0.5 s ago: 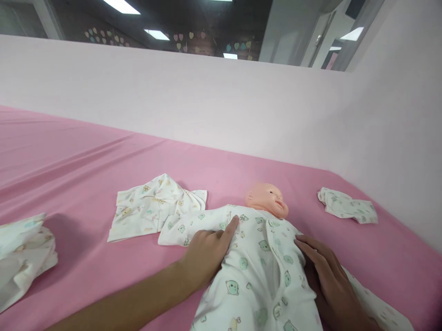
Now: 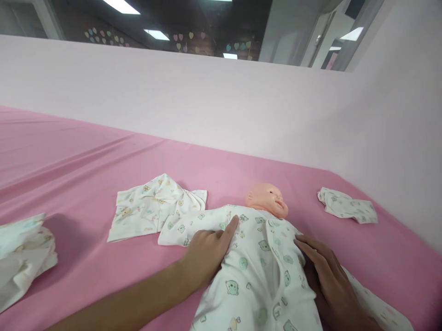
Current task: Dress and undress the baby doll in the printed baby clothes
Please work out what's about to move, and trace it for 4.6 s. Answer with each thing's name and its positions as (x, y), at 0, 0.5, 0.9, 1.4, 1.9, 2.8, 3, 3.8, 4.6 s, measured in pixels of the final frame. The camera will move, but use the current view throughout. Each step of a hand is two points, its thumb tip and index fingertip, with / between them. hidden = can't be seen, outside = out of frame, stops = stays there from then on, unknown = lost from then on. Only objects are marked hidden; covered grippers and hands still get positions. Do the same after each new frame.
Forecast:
left hand: (219, 250)/(236, 218) (218, 251)/(235, 218) (219, 250)/(235, 217) (219, 251)/(236, 217) (218, 250)/(235, 217) (219, 251)/(236, 217) (217, 250)/(235, 217) (236, 225)/(242, 219) (278, 225)/(266, 226)

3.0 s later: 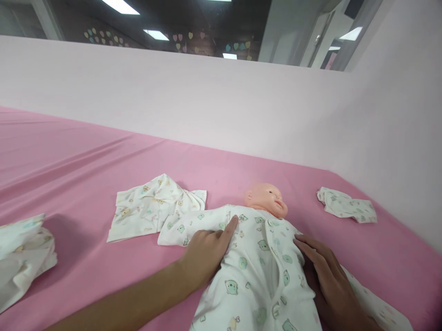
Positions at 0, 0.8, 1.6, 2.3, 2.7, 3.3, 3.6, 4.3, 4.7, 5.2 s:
white baby shirt with green print: (256, 267) (256, 267) (256, 267) (260, 255) (259, 255) (270, 257) (272, 258) (272, 259) (272, 259) (285, 267)
left hand: (217, 250)/(235, 217) (235, 225)/(241, 219) (277, 225)/(266, 226) (270, 218)/(267, 223) (255, 223)/(258, 225) (272, 239)/(262, 237) (273, 249)/(268, 250) (272, 241)/(266, 243) (264, 249)/(268, 255) (299, 270)/(287, 273)

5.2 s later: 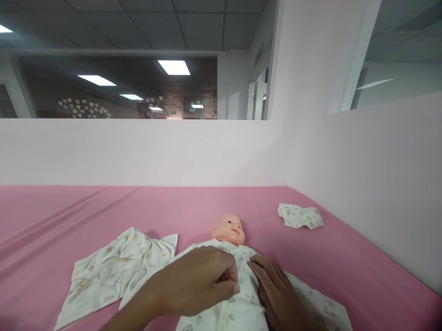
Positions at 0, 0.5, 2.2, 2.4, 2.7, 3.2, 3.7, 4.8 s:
white baby shirt with green print: (242, 291) (240, 288) (232, 281) (232, 281) (235, 274) (231, 288) (234, 295) (175, 290)
left hand: (230, 285)/(222, 291) (217, 302)/(215, 303) (235, 317)/(230, 326) (228, 311)/(228, 318) (225, 301)/(226, 297) outside (221, 266)/(214, 279) (159, 248)/(161, 252)
right hand: (263, 283)/(248, 263) (264, 282)/(248, 263) (266, 282)/(249, 264) (265, 282)/(249, 262) (264, 282)/(248, 263) (263, 283)/(249, 264) (264, 282)/(246, 263) (280, 258)/(286, 268)

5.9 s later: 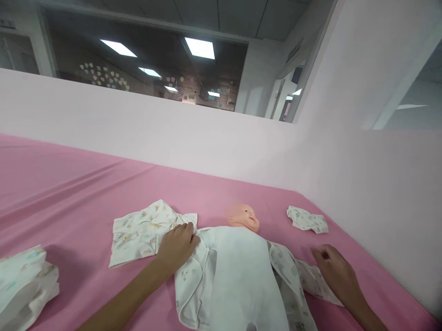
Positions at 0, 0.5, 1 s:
right hand: (311, 247)/(317, 258) (212, 248)/(210, 242) (210, 249)/(206, 239)

